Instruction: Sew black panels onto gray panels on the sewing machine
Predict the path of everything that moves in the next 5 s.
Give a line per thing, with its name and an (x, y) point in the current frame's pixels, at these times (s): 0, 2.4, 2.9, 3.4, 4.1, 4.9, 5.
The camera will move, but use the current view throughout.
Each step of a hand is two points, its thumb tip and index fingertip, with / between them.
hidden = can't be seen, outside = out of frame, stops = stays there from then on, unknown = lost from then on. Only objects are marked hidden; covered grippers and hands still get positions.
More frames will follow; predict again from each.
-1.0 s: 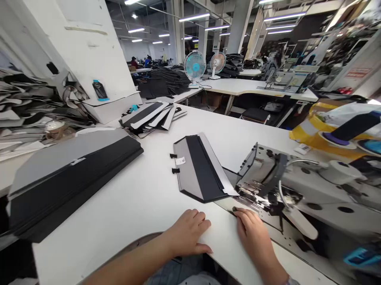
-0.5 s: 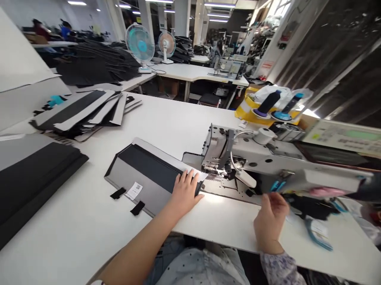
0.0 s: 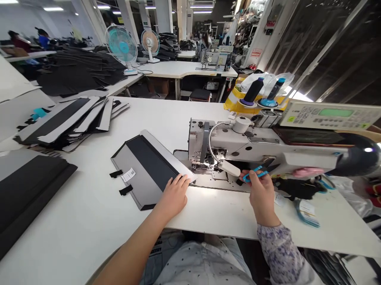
blue-handled thread snips: (255, 173) (267, 162) stops
gray fabric panel: (15, 162) hidden hidden (87, 176) (160, 186) (169, 166) (170, 165)
right hand: (252, 172)/(253, 175) (201, 212)/(195, 201) (202, 196)/(198, 189) (199, 166)/(198, 168) (203, 167)/(201, 168) (195, 205)/(194, 204) (195, 203)/(194, 203)

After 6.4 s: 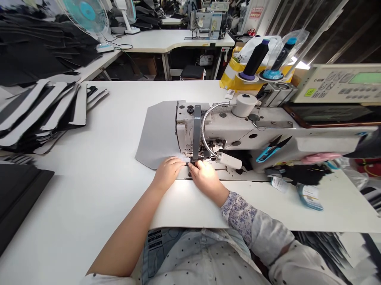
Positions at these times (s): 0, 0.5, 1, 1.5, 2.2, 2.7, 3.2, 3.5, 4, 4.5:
left hand: (181, 166)/(186, 165) (183, 164)/(186, 164) (182, 160)/(182, 160) (187, 160)/(188, 162) (186, 160)/(187, 162) (181, 167)/(183, 162) (180, 161)/(182, 163) stops
right hand: (192, 170)/(189, 163) (194, 161)/(196, 160) (193, 159)/(193, 161) (192, 167)/(191, 170) (216, 145)/(222, 149) (203, 168)/(207, 173) (192, 165)/(191, 164) (193, 166)/(188, 162) stops

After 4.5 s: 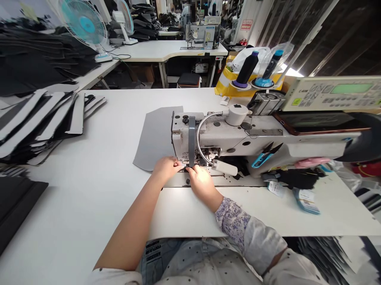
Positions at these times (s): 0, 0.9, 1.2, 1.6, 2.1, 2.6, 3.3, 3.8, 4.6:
gray fabric panel: (158, 141) (156, 144) (126, 230) (130, 212) (130, 201) (130, 200) (143, 205) (131, 221) (133, 217)
black fabric panel: (17, 206) (17, 206) (17, 206) (17, 206) (17, 206) (17, 206) outside (115, 211) (124, 196)
right hand: (193, 174)/(187, 168) (191, 174)/(189, 172) (188, 177)/(194, 183) (190, 179)/(193, 184) (188, 178)/(190, 182) (187, 179)/(192, 183) (187, 186)/(196, 191) (190, 178)/(195, 184) (190, 177)/(192, 181)

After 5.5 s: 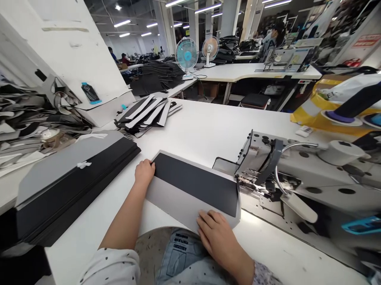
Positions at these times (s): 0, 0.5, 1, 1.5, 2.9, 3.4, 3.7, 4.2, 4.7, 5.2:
gray fabric panel: (188, 199) (183, 192) (188, 186) (192, 174) (181, 198) (183, 196) (186, 190) (189, 177) (187, 178) (201, 228)
black fabric panel: (193, 182) (191, 173) (196, 169) (200, 159) (183, 180) (187, 177) (191, 171) (194, 159) (194, 161) (195, 202)
left hand: (154, 163)/(151, 163) (226, 191)/(230, 180) (232, 187)/(242, 183) (229, 180)/(236, 181) (234, 187)/(239, 183) (233, 195)/(242, 192) (228, 189)/(240, 190) (227, 175)/(236, 181) (228, 172)/(230, 173) (228, 190)/(236, 185)
right hand: (201, 229)/(196, 221) (217, 215)/(214, 210) (243, 192)/(238, 188) (243, 191)/(239, 188) (239, 188)/(238, 188) (239, 201)/(233, 195) (242, 197)/(238, 194) (296, 219)/(290, 215) (292, 216)/(291, 209) (296, 221)/(290, 209)

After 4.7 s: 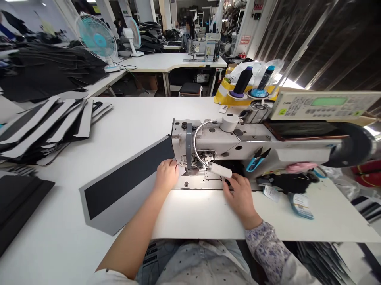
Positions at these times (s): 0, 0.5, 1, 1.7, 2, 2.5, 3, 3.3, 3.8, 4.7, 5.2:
gray fabric panel: (132, 194) (160, 239) (162, 219) (163, 215) (162, 213) (161, 210) (163, 196) (164, 196) (165, 194) (163, 195) (163, 192)
black fabric panel: (130, 174) (140, 217) (144, 199) (146, 197) (146, 197) (146, 194) (148, 180) (151, 181) (151, 179) (148, 180) (148, 181)
small black fabric tab: (228, 183) (225, 180) (226, 181) (193, 178) (190, 172) (188, 171) (191, 170) hidden hidden hidden hidden
small white printed label: hidden hidden hidden hidden hidden hidden hidden hidden (268, 189) (184, 172) (184, 173)
left hand: (174, 167)/(177, 167) (177, 185)/(183, 177) (178, 173)/(180, 169) (187, 180)/(188, 179) (182, 178)/(186, 175) (182, 176)/(185, 174) (179, 167)/(180, 167) (180, 186)/(180, 176) (179, 189)/(180, 179) (178, 169)/(175, 171) (178, 174)/(183, 172)
right hand: (224, 181)/(224, 176) (227, 183)/(223, 177) (228, 181)/(224, 178) (194, 180)/(190, 176) (194, 175)/(189, 175) (195, 173)/(189, 171) (198, 174)/(195, 170) (250, 189)/(246, 185) (273, 190)/(268, 191) (187, 182)/(185, 177) (198, 177)/(196, 175)

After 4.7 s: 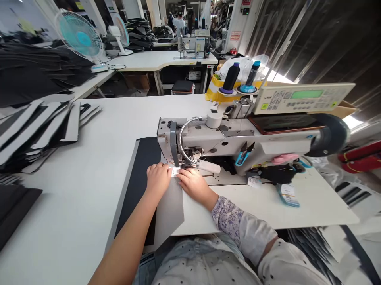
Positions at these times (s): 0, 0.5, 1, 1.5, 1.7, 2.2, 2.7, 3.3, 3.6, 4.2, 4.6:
gray fabric panel: (156, 196) (156, 192) (154, 184) (155, 182) (156, 182) (156, 179) (156, 177) (158, 164) (160, 157) (154, 156) (143, 185)
black fabric panel: (139, 182) (139, 182) (139, 174) (141, 174) (141, 174) (142, 174) (142, 173) (146, 160) (148, 154) (145, 155) (133, 188)
small white printed label: (176, 172) (177, 172) (175, 171) (174, 170) (173, 170) hidden hidden hidden hidden hidden (150, 158)
small black fabric tab: hidden hidden hidden (203, 173) (189, 183) (179, 171) (182, 170) hidden hidden hidden (161, 159)
left hand: (170, 169)/(167, 171) (170, 173)/(175, 171) (166, 167)/(170, 168) (181, 186)/(184, 178) (186, 186)/(187, 185) (171, 177)/(176, 173) (174, 176)/(179, 172) (172, 181)/(174, 178) (171, 173)/(173, 172) (171, 170)/(172, 170) (170, 182)/(175, 176)
right hand: (180, 181)/(177, 177) (190, 175)/(188, 174) (206, 169)/(202, 168) (205, 172)/(203, 173) (192, 180)/(189, 184) (184, 175)/(179, 175) (187, 172)/(183, 169) (181, 188)/(178, 186) (181, 179)/(178, 177) (180, 178)/(178, 174) (178, 185)/(179, 185)

